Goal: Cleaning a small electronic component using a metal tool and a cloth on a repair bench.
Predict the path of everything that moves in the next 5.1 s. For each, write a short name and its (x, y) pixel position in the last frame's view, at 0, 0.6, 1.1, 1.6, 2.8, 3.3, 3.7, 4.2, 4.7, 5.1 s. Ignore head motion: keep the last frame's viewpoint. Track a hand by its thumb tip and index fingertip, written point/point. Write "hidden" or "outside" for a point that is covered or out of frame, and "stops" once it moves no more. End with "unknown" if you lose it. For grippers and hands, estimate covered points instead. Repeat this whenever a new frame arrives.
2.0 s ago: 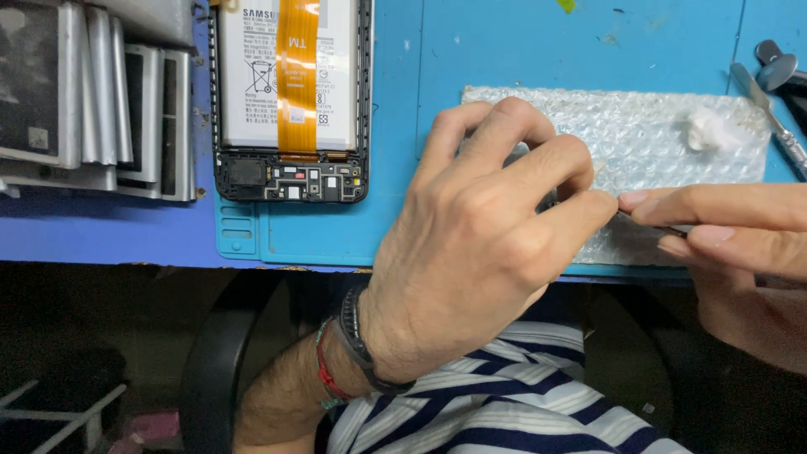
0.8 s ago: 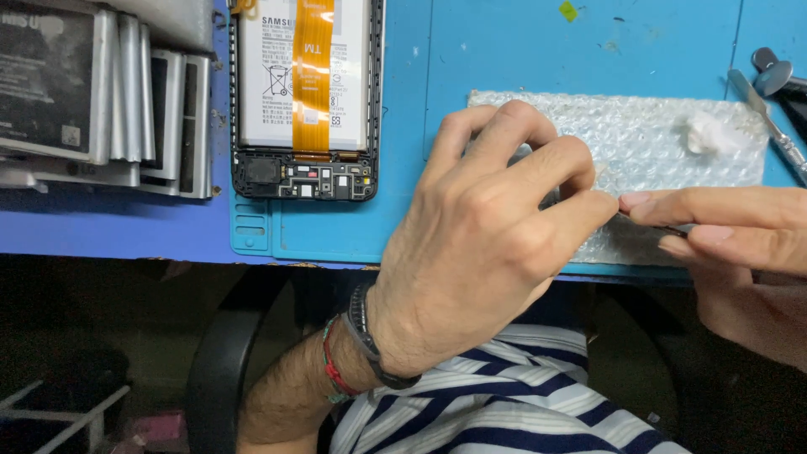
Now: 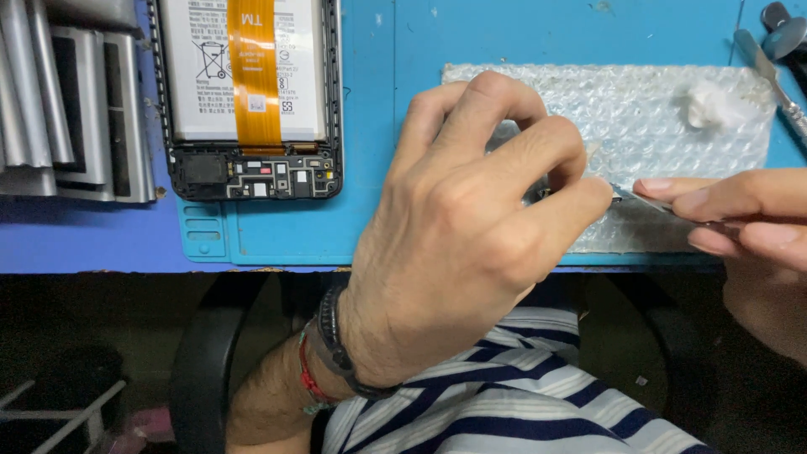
metal tweezers: (706, 224) (711, 236) (706, 235) (707, 239) (701, 237) (647, 222) (633, 222) (706, 203) (704, 196) (692, 193)
small circuit board: (540, 190) (536, 191) (536, 193) (535, 193) (536, 192) (536, 193) (536, 192) (613, 194) stops
left hand: (577, 153)/(559, 207) (573, 154)/(551, 209) (571, 159)/(549, 209) (571, 162)/(547, 213) (570, 159)/(546, 209) (573, 162)/(548, 212) (582, 162)/(555, 211) (572, 156)/(566, 189) (565, 147)/(557, 194) (567, 148)/(552, 199)
right hand: (731, 247)/(756, 236) (739, 246)/(699, 229) (724, 248)/(683, 225) (721, 249)/(668, 230) (719, 252)/(665, 229) (710, 264)/(654, 240) (698, 271)/(647, 238) (739, 196)/(709, 198) (735, 189)/(692, 183) (721, 187)/(693, 187)

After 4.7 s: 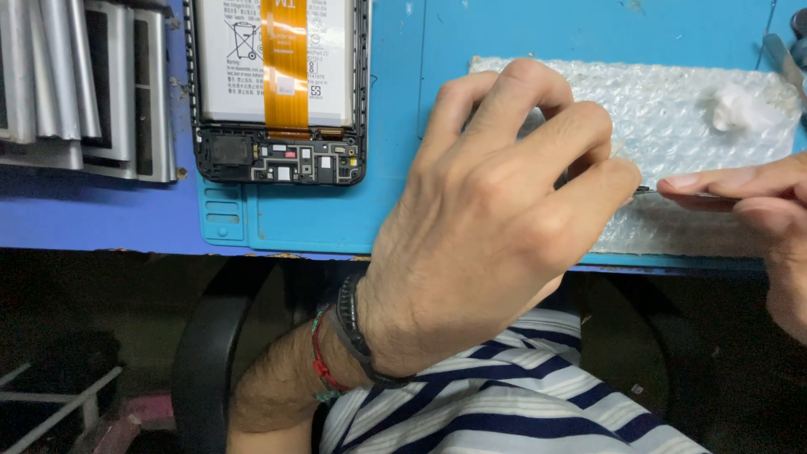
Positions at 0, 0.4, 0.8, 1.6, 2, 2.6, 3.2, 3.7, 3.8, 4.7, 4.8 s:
metal tweezers: (721, 201) (709, 198) (695, 195) (696, 199) (697, 201) (696, 199) (691, 196) (693, 197) (691, 196) (702, 195) (699, 192)
left hand: (597, 142)/(587, 189) (599, 143)/(581, 194) (599, 140)/(578, 195) (599, 139)/(580, 197) (602, 141)/(580, 199) (596, 141)/(576, 200) stops
right hand: (754, 195)/(709, 188) (738, 192)/(709, 192) (727, 188)/(702, 192) (720, 187)/(707, 199) (714, 190)/(706, 208) (717, 191)/(713, 205) (714, 177)/(697, 216) (712, 175)/(698, 221) (709, 179)/(694, 221) (725, 176)/(711, 206) (728, 176)/(711, 211)

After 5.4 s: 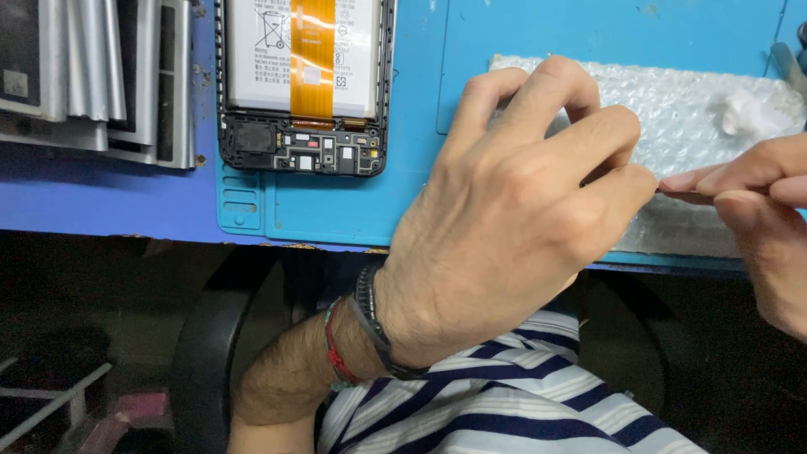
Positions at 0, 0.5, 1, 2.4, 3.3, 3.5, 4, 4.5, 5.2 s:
right hand: (726, 182)/(712, 199) (731, 183)/(715, 191) (725, 180)/(708, 202) (703, 179)/(703, 225) (708, 168)/(702, 228) (717, 173)/(710, 214) (722, 179)/(713, 215) (718, 182)/(719, 227) (712, 185)/(738, 208)

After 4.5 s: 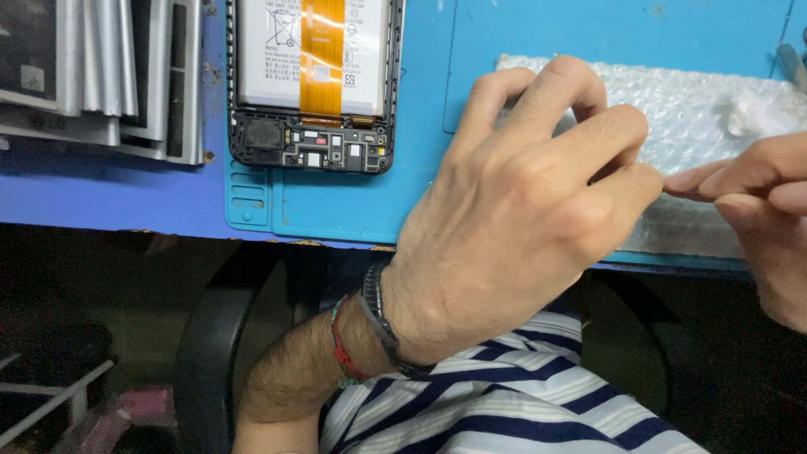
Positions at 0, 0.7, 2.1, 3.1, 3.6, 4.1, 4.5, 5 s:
metal tweezers: (704, 198) (696, 194) (703, 185) (695, 185) outside outside outside outside
white cotton wad: (755, 116) (755, 116) (755, 116) (755, 116) (755, 116) (755, 116) (775, 103) (760, 143)
small circuit board: hidden hidden hidden hidden (682, 194) (744, 188) (771, 202) (771, 188)
left hand: (623, 146)/(598, 196) (625, 153)/(598, 197) (626, 147)/(601, 195) (622, 143)/(597, 199) (635, 159)/(638, 195) (727, 186)/(736, 176) (754, 205)/(767, 189) (744, 194)/(779, 173)
right hand: (725, 183)/(725, 228) (719, 186)/(745, 209) (730, 157)/(717, 189) (709, 164)/(746, 242) unknown

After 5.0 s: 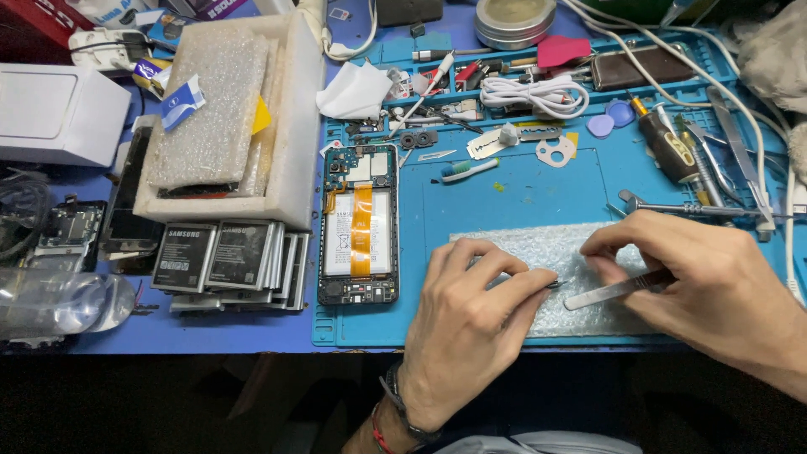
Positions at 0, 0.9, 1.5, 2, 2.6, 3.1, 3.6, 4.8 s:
metal tweezers: (624, 288) (578, 330) (594, 347) (651, 245) (633, 251) (632, 257) (650, 265) (666, 254)
white cotton wad: (593, 261) (553, 272) (549, 279) (547, 279) (545, 282) (550, 280) (551, 283) (556, 289)
left hand: (548, 288)/(551, 277) (545, 286)/(536, 278) (536, 285)/(543, 284) (533, 282)/(538, 282) (527, 279)/(535, 283) (529, 281)/(536, 283) (527, 288)/(541, 287) (545, 296)/(547, 285)
right hand: (604, 267)/(593, 263) (589, 296)/(554, 274) (594, 311)/(560, 283) (677, 222)/(627, 243) (591, 254)/(613, 245) (604, 259)/(621, 243) (593, 273)/(582, 280) (583, 287)/(598, 259)

